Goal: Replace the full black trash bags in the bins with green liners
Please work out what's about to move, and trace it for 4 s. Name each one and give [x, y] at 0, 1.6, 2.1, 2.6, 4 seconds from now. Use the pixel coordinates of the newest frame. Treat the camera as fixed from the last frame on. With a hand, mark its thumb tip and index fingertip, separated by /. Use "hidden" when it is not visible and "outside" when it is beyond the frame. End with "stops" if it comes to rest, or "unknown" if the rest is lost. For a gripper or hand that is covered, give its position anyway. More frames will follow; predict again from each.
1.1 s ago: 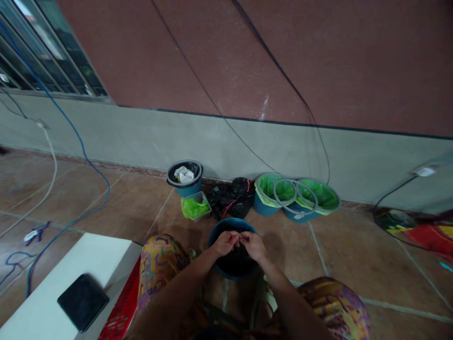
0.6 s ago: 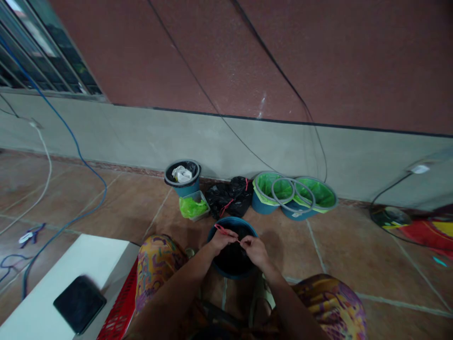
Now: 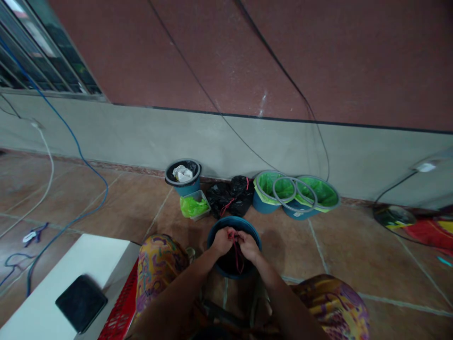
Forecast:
black trash bag with red drawstring: [234, 256] [234, 255] [235, 254] [235, 248] [229, 195]
left hand: [232, 238]/[238, 238] [228, 244]/[229, 243] unknown
right hand: [238, 239]/[231, 236] [249, 240]/[247, 237] [239, 250]/[234, 250] [243, 232]/[236, 227] [234, 186]/[235, 186]

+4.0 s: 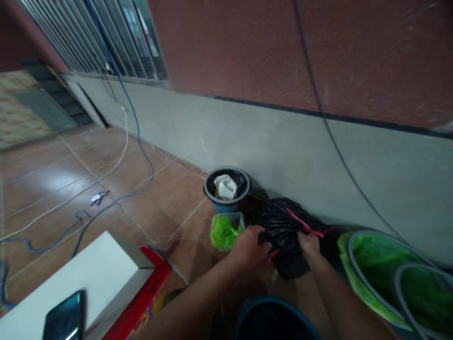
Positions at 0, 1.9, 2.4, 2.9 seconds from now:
green plastic bin liner: [225, 232] [229, 226] [253, 230] [244, 225]
left hand: [266, 243]/[265, 230] [244, 237]/[243, 227] [230, 218]/[235, 212] [211, 199]/[216, 199]

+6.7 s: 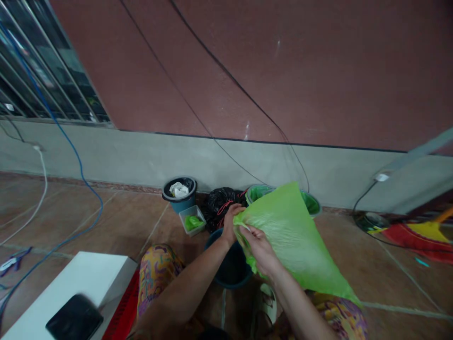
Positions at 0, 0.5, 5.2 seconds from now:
green plastic bin liner: [292, 241] [256, 227] [228, 253]
left hand: [241, 217]/[245, 209] [211, 227]/[214, 220] [214, 248]/[211, 241]
right hand: [241, 227]/[235, 230] [259, 223]/[258, 223] [230, 258]/[229, 261]

